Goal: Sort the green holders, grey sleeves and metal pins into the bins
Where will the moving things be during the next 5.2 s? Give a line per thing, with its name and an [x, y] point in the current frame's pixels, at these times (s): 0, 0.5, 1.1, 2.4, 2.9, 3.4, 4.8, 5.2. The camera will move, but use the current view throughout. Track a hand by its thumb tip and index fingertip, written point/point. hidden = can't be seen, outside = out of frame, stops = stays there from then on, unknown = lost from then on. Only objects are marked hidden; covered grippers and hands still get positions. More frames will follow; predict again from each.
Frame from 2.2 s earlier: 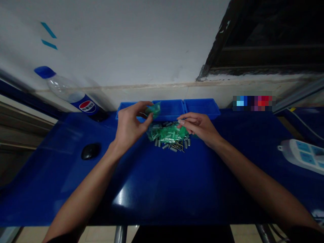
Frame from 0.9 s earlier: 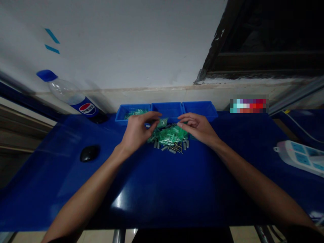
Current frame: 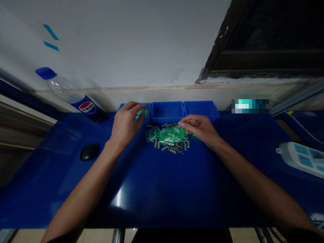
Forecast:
green plastic packet: [152, 134] [153, 135] [171, 125] hidden hidden hidden hidden hidden
left hand: [146, 114]/[149, 109] [152, 135]/[159, 128] [171, 129]/[171, 115] [168, 133]/[169, 129] [171, 130]/[173, 126] [172, 131]/[172, 128] [165, 122]/[160, 111] [168, 125]/[165, 113]
right hand: [179, 125]/[179, 126] [179, 125]/[180, 127] [176, 130]/[176, 128] [180, 123]/[180, 123] [228, 114]/[241, 105] [230, 111]/[236, 106] [188, 119]/[185, 112] [190, 120]/[188, 112]

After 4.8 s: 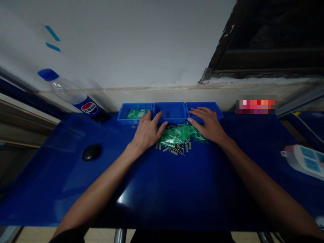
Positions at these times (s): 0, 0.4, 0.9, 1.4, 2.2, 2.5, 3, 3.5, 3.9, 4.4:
green plastic packet: hidden hidden hidden [166, 131] [166, 123] [171, 126] [147, 117] hidden hidden hidden
left hand: [167, 123]/[161, 112] [170, 126]/[167, 113] [173, 139]/[178, 128] [169, 133]/[174, 126] [172, 128]/[167, 125] [175, 129]/[177, 125] [151, 115]/[156, 110] [171, 134]/[174, 133] [170, 133]/[174, 130] [172, 137]/[175, 132]
right hand: [190, 120]/[188, 113] [193, 121]/[191, 113] [186, 115]/[180, 112] [187, 118]/[182, 116] [177, 130]/[175, 127] [178, 129]/[179, 130] [196, 110]/[195, 110] [237, 111]/[249, 104] [234, 110]/[245, 103] [238, 106]/[231, 106]

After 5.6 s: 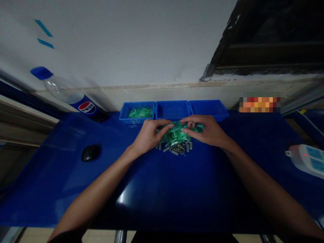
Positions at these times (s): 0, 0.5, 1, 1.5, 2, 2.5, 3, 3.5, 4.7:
green plastic packet: [175, 130] [149, 111] hidden hidden hidden hidden hidden hidden hidden
green plastic packet: hidden hidden [177, 136] [180, 128] [174, 121] [139, 111] [139, 111] hidden hidden
green plastic packet: hidden hidden hidden hidden hidden [181, 133] [180, 134] [178, 127] hidden
left hand: [174, 127]/[176, 127] [153, 112]/[155, 109] [164, 126]/[167, 124] [178, 134]/[177, 128] [166, 121]/[165, 122] [158, 120]/[160, 118] [171, 135]/[173, 132] [173, 130]/[175, 125] [161, 122]/[162, 117]
right hand: [182, 131]/[179, 125] [178, 134]/[175, 128] [180, 143]/[171, 140] [183, 127]/[179, 125] [181, 127]/[181, 114] [188, 133]/[182, 125] [187, 136]/[179, 136] [182, 129]/[181, 120] [182, 134]/[191, 128]

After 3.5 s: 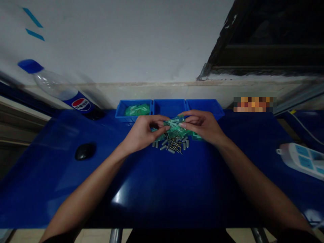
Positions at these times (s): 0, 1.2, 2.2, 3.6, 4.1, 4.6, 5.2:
green plastic packet: hidden [183, 127] [176, 125] hidden hidden hidden hidden
green plastic packet: [156, 135] [156, 135] hidden hidden [172, 126] [143, 109] hidden
left hand: [170, 128]/[171, 123] [157, 121]/[159, 115] [172, 130]/[175, 125] unknown
right hand: [178, 127]/[177, 119] [179, 133]/[187, 127] [178, 132]/[181, 120] [176, 130]/[175, 124] [171, 134]/[175, 132] [176, 124]/[176, 120] [180, 127]/[178, 126]

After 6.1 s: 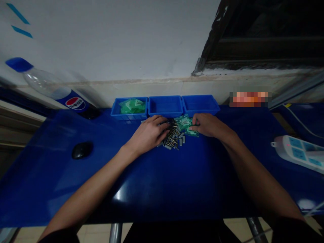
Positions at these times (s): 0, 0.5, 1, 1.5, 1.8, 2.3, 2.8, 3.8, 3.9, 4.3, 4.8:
green plastic packet: [185, 124] [183, 124] [175, 120] [141, 103] [136, 103] hidden hidden hidden hidden hidden hidden
green plastic packet: hidden hidden hidden hidden [193, 122] [193, 124] [194, 118] [133, 100] [130, 101] [135, 103] [135, 103]
green plastic packet: hidden hidden [193, 132] [193, 132] [193, 132] [193, 132] [193, 132] [193, 132] [193, 132] [194, 127] [177, 123]
left hand: [169, 131]/[171, 127] [168, 130]/[170, 125] [170, 123]/[171, 118] [139, 105]/[142, 103] [133, 111]/[141, 107] [164, 126]/[168, 124] [171, 128]/[174, 122] [139, 114]/[146, 111] [145, 114]/[151, 112] [165, 126]/[170, 123] [171, 126]/[171, 127]
right hand: [190, 128]/[192, 125] [184, 126]/[192, 127] [179, 124]/[180, 122] [180, 119]/[179, 116] [190, 116]/[188, 113] [194, 129]/[188, 122] [198, 120]/[191, 115] [184, 125]/[182, 121] [190, 129]/[189, 122] [193, 129]/[194, 124] [180, 126]/[183, 116]

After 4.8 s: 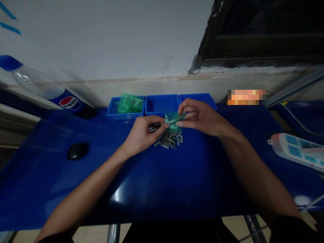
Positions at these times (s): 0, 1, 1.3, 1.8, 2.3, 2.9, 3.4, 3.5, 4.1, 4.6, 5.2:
green plastic packet: [173, 122] [130, 101] stops
small grey sleeve: hidden hidden hidden hidden [163, 122] [167, 113] [171, 106] stops
small grey sleeve: hidden hidden hidden hidden hidden hidden hidden [156, 120] [164, 122] [150, 106] [150, 106]
left hand: [168, 125]/[168, 126] [137, 115]/[143, 115] [139, 122]/[145, 123] [151, 123]/[153, 121] [163, 125]/[159, 121] [147, 126]/[149, 126] [150, 120]/[154, 119] [157, 119]/[158, 119] [163, 125]/[162, 122] [151, 125]/[156, 126] [145, 125]/[149, 128]
right hand: [177, 125]/[180, 115] [170, 121]/[170, 119] [173, 122]/[171, 121] [170, 124]/[169, 122] [166, 122]/[166, 119] [174, 111]/[174, 107] [173, 114]/[172, 111] [171, 117]/[170, 115] [166, 122]/[166, 120] [174, 113]/[172, 108] [172, 114]/[171, 110]

